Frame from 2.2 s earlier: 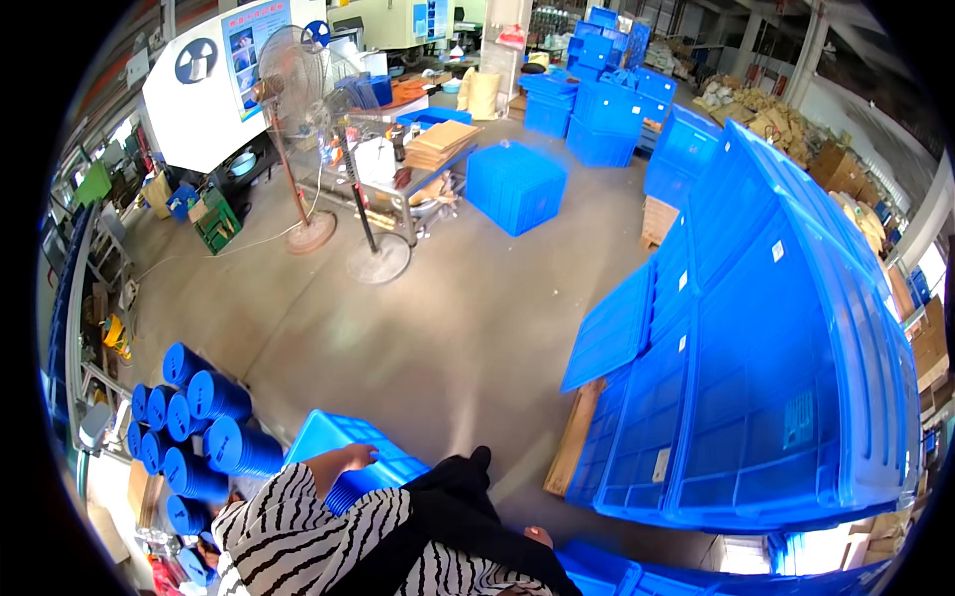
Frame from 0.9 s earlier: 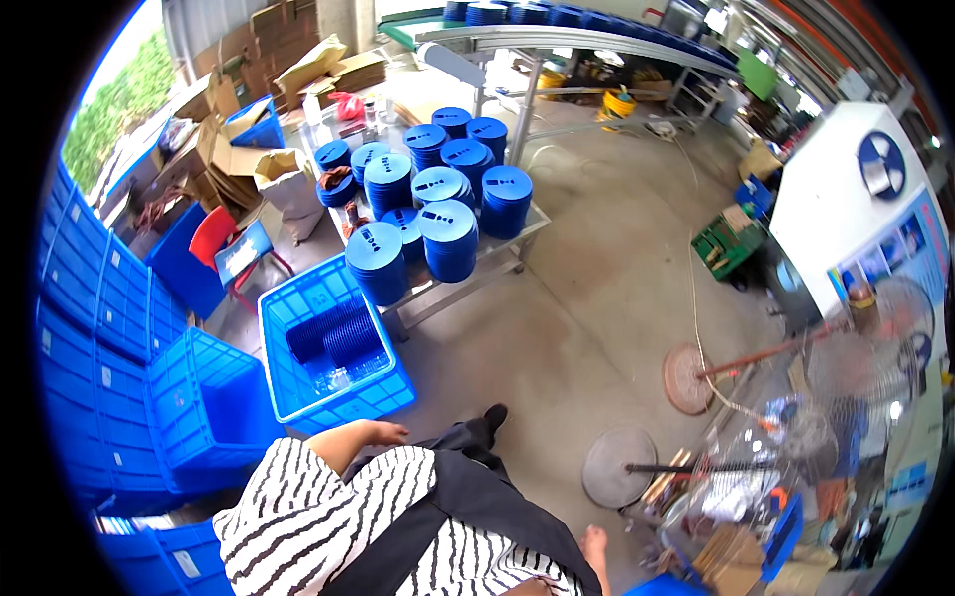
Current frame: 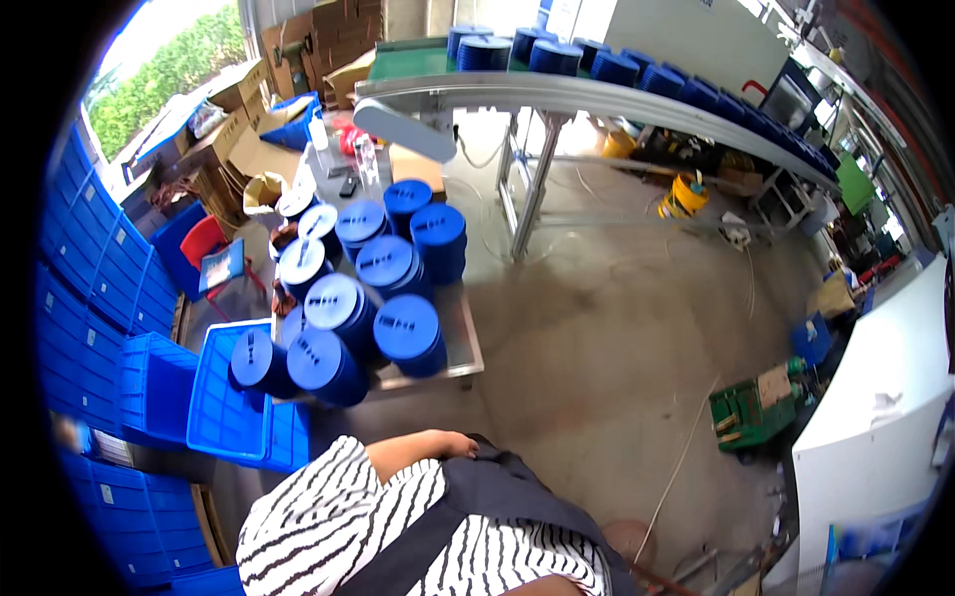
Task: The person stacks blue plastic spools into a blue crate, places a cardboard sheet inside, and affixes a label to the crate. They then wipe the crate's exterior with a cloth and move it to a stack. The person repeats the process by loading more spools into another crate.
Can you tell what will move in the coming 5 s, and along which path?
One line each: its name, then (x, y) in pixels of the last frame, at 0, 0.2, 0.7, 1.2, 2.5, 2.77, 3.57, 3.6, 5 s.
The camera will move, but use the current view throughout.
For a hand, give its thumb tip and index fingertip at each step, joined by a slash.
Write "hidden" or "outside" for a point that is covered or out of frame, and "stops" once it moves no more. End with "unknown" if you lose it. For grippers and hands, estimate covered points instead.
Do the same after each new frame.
stack of small blue spools: (483, 54) (483, 54) (483, 54) (483, 54) (571, 44) (572, 39) (469, 142) (469, 160) (476, 303)
stack of small blue spools: (555, 58) (555, 58) (555, 58) (555, 58) (564, 56) (563, 59) (484, 193) (484, 216) hidden
left hand: (472, 456)/(476, 447) (513, 380)/(513, 369) (522, 191)/(521, 185) (454, 48)/(448, 51) (537, 29)/(543, 44) (539, 30)/(539, 48) (457, 164)/(436, 173) (457, 191)/(433, 201) (471, 351)/(465, 344)
right hand: (567, 532)/(567, 532) (642, 430)/(641, 431) (615, 262)/(611, 264) (564, 42)/(549, 45) (601, 51)/(585, 62) (596, 45)/(578, 52) unknown

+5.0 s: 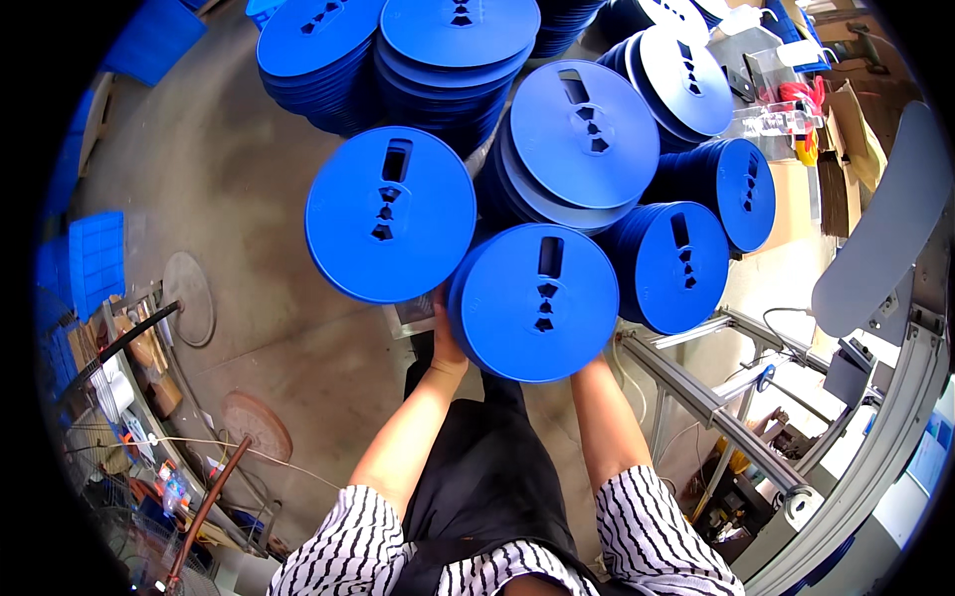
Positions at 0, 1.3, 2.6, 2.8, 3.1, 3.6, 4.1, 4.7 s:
stack of small blue spools: (534, 301) hidden hidden hidden hidden hidden hidden (739, 554)
stack of small blue spools: (939, 358) (939, 358) hidden (917, 454) (923, 426) (923, 444) hidden hidden

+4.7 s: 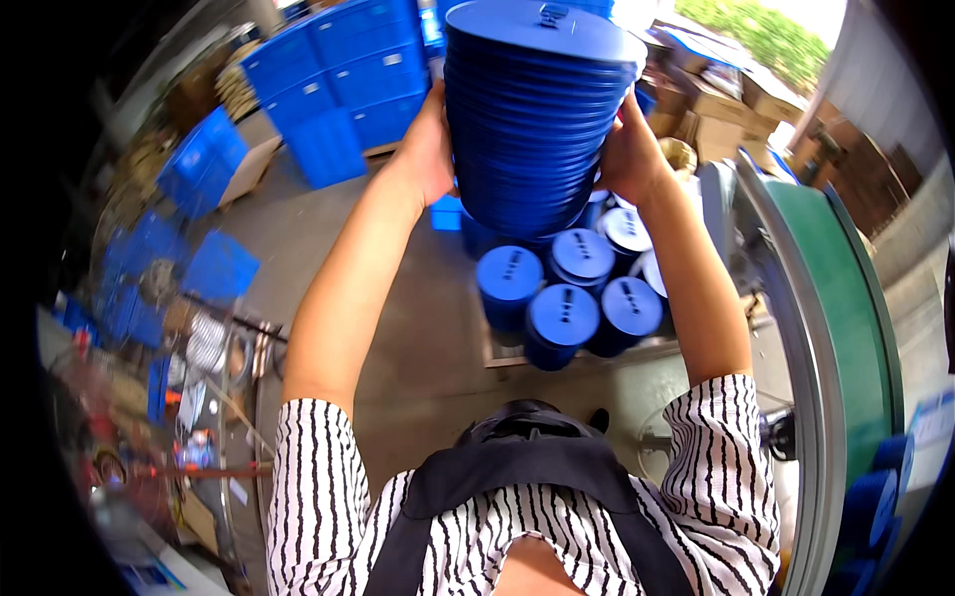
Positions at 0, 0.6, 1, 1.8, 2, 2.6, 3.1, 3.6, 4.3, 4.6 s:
stack of small blue spools: (540, 74) (330, 172) (371, 129) (500, 50) (540, 46) (575, 125) (568, 143) (573, 147) (582, 145) (583, 140)
stack of small blue spools: (528, 186) (382, 295) hidden hidden hidden hidden hidden hidden hidden hidden
left hand: (436, 74)/(473, 107) (289, 234)/(321, 232) (349, 199)/(366, 201) (480, 75)/(500, 90) (519, 62)/(539, 75) (561, 134)/(571, 148) (562, 152)/(571, 166) (567, 157)/(576, 171) (581, 165)/(589, 180) (580, 163)/(587, 178)
right hand: (632, 79)/(569, 100) (413, 170)/(400, 194) (437, 148)/(433, 166) (553, 91)/(547, 102) (588, 77)/(584, 88) (604, 174)/(597, 171) (592, 200)/(586, 194) (598, 204)/(591, 197) (596, 195)/(590, 196) (591, 188)/(588, 197)

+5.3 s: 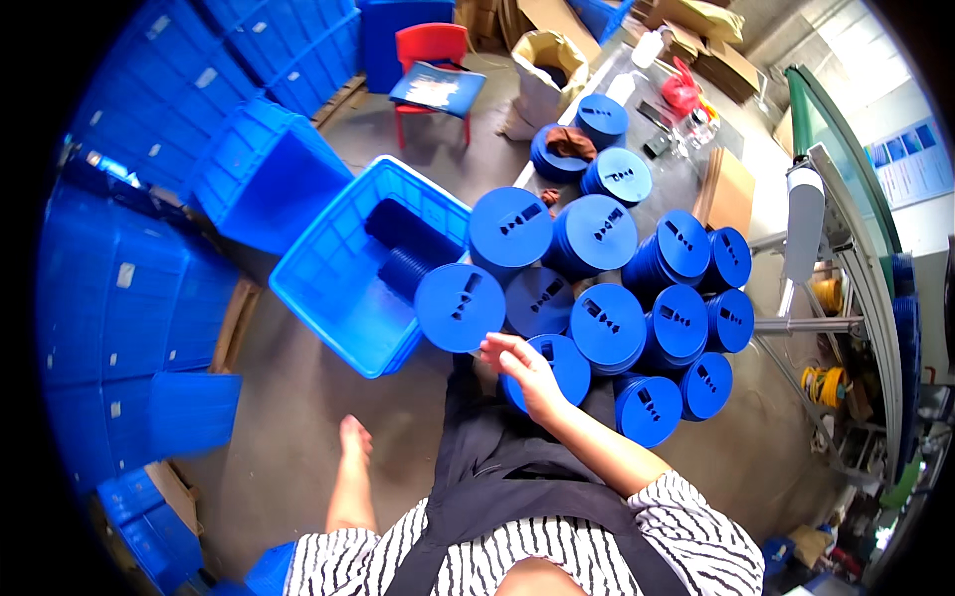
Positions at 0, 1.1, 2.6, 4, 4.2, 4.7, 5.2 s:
left hand: (351, 416)/(358, 424) (372, 554)/(382, 548) (248, 586)/(252, 583) outside outside outside outside
right hand: (502, 356)/(489, 338) (325, 409)/(321, 393) (178, 513)/(178, 509) outside outside outside outside

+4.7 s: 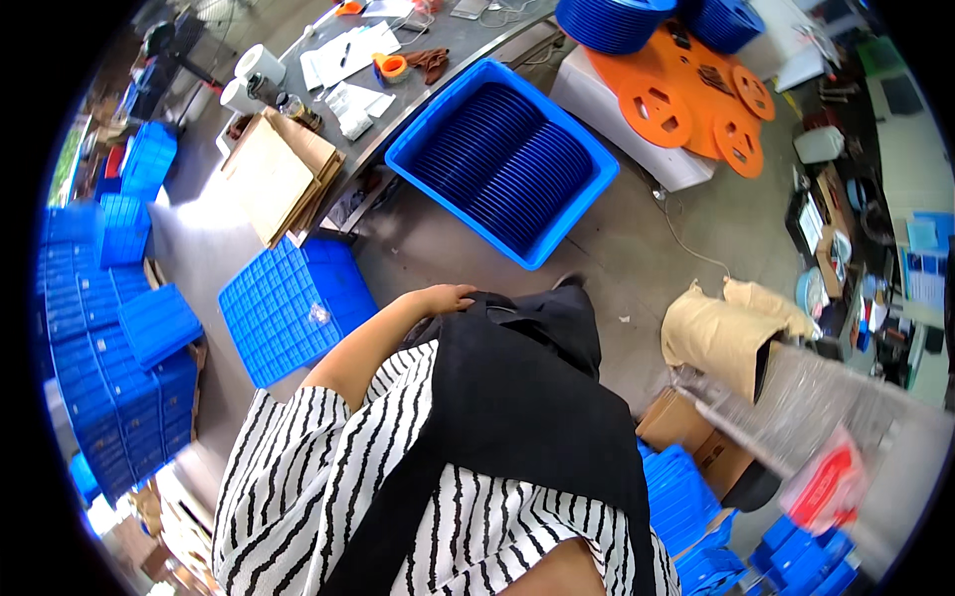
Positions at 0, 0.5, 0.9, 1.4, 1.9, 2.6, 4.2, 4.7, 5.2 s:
large blue three-window reel: outside outside outside outside (591, 76) (570, 92) (616, 52) (611, 56) (558, 116)
large blue three-window reel: hidden hidden hidden outside (597, 70) (576, 86) (421, 214) (418, 214) (565, 111)
left hand: (472, 304)/(475, 291) (532, 249)/(522, 248) (577, 264)/(566, 266) (566, 276)/(555, 277) (484, 266)/(474, 263) (489, 256)/(479, 252) (445, 254)/(462, 194) (436, 251)/(443, 197) (561, 123)/(576, 100)
right hand: (602, 388)/(600, 388) (691, 112)/(691, 108) (626, 21)/(622, 5) (645, 15)/(647, 7) (693, 48)/(678, 52) (685, 41)/(659, 52) (729, 50)/(698, 47) (726, 58)/(697, 53) (652, 74)/(645, 56)

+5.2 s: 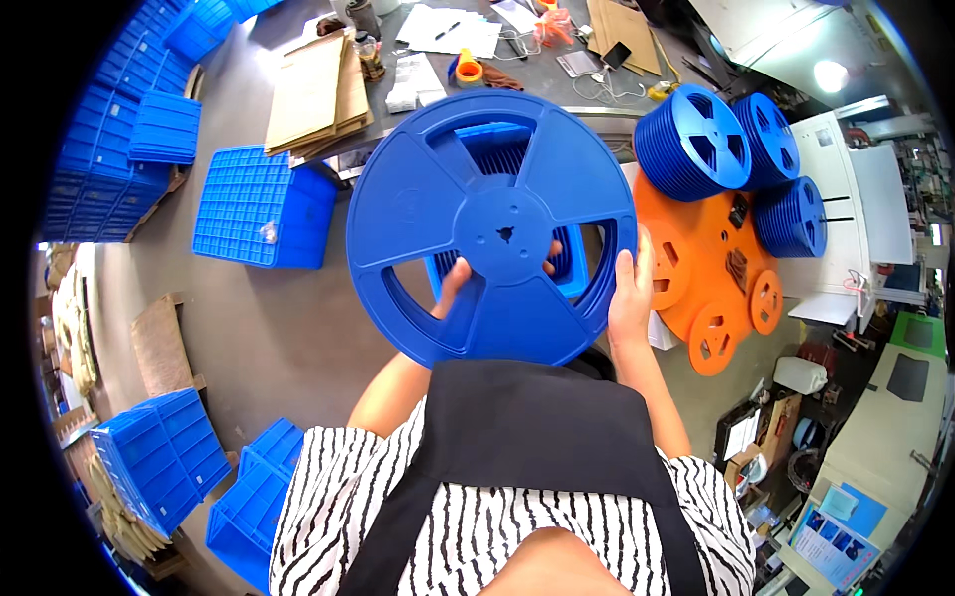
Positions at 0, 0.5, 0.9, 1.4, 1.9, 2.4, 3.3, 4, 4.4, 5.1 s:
large blue three-window reel: (504, 234) (506, 230) (509, 239) (501, 242) (501, 246) (483, 223) (488, 255) (473, 251) (469, 250) (456, 224)
large blue three-window reel: (503, 238) (506, 235) (510, 243) (501, 247) (501, 250) (483, 227) (488, 259) (473, 255) (469, 254) (457, 229)
right hand: (625, 249)/(640, 224) (462, 253)/(498, 179) (545, 168)/(549, 151) (545, 256)/(524, 193) (633, 159)/(638, 136) (603, 243)/(595, 240) (601, 137)/(637, 108) (586, 257)/(587, 219) (589, 255)/(590, 209) (512, 308)/(506, 260)

